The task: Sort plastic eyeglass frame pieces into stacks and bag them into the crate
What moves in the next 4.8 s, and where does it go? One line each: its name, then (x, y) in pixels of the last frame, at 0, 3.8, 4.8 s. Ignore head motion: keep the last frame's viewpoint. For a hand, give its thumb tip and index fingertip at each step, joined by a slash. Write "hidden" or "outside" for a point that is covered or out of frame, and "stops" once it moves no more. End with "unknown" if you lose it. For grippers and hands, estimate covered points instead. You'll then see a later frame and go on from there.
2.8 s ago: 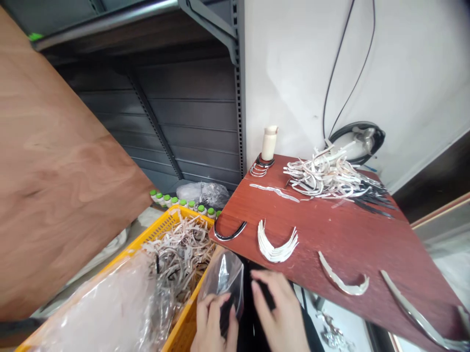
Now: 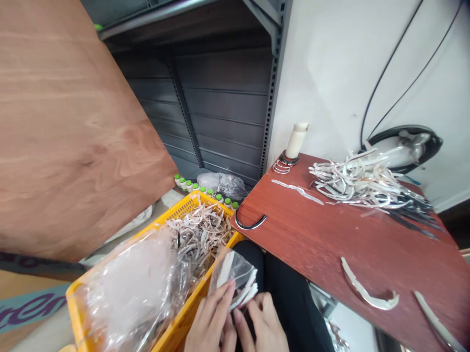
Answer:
grey curved frame piece: hidden (360, 232) outside
left hand: (224, 315)/(235, 284) (302, 265)/(298, 241) (339, 269)/(346, 250)

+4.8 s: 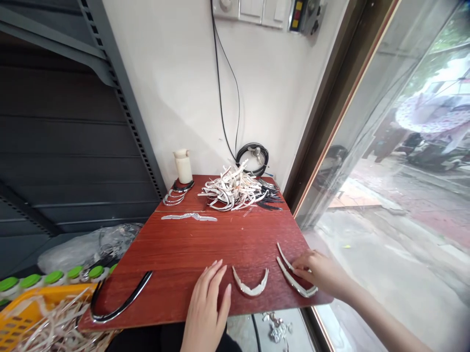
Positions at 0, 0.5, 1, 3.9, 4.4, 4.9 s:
grey curved frame piece: (291, 267) (295, 278) stops
left hand: (226, 290)/(226, 267) (221, 289)/(228, 280) unknown
right hand: (297, 268)/(296, 277) (252, 216)/(248, 218) (232, 207)/(231, 210) unknown

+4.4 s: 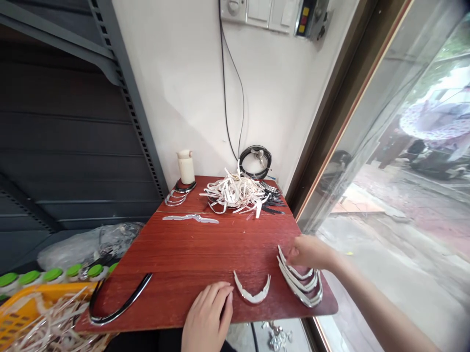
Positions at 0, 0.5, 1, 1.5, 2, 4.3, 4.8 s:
grey curved frame piece: hidden hidden (213, 207) (284, 241) hidden hidden hidden
right hand: (290, 261)/(286, 261) (222, 215)/(218, 217) (217, 212)/(219, 215) (298, 245)/(295, 251) unknown

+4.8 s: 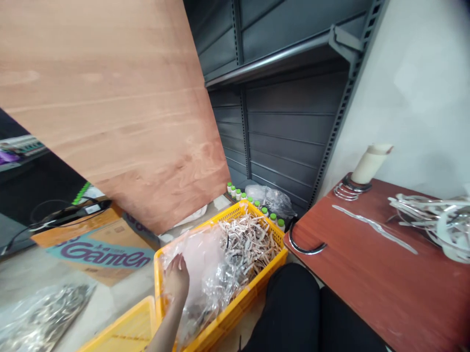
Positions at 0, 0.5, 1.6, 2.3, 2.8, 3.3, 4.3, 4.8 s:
clear plastic bag: (176, 260) (320, 322) outside outside outside outside outside outside
left hand: (188, 256)/(184, 254) outside outside outside outside outside outside outside

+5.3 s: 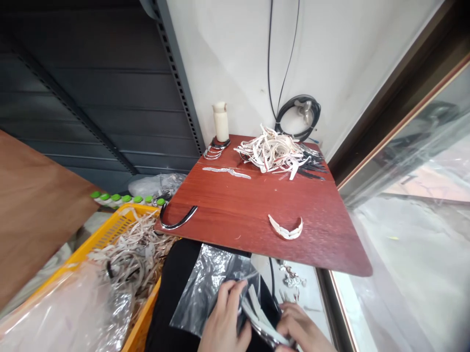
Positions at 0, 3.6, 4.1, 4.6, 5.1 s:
white curved frame piece: hidden hidden (264, 170) (250, 184) (234, 235)
right hand: (275, 346)/(281, 344) (217, 282)/(209, 285) (261, 172)/(266, 169) (262, 168)/(263, 177) (215, 195)/(221, 209)

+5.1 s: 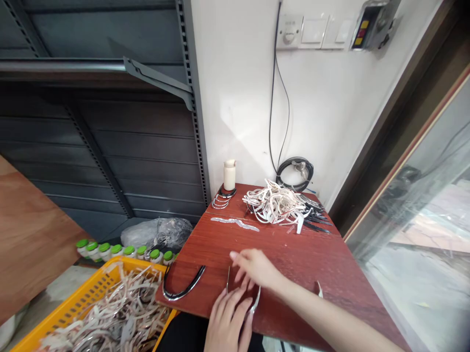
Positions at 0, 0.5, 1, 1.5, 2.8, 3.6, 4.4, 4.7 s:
white curved frame piece: (251, 307) (248, 308) (248, 308) (242, 317) (246, 306) stops
white curved frame piece: hidden hidden (259, 235) (243, 312) (246, 302) stops
white curved frame piece: hidden hidden hidden hidden (278, 231) (236, 277) (248, 293) (248, 293)
left hand: (247, 314)/(253, 302) (243, 314)/(248, 309) (242, 313)/(246, 312) (237, 310)/(229, 290) (240, 310)/(244, 308) (238, 312)/(244, 307) (237, 313)/(244, 295) (238, 315)/(247, 295)
right hand: (231, 252)/(235, 270) (267, 223)/(262, 225) (261, 227)/(258, 232) (228, 279)/(232, 284) (283, 235)/(279, 233) (246, 277)/(243, 284) (266, 227)/(265, 229) (267, 221)/(263, 221)

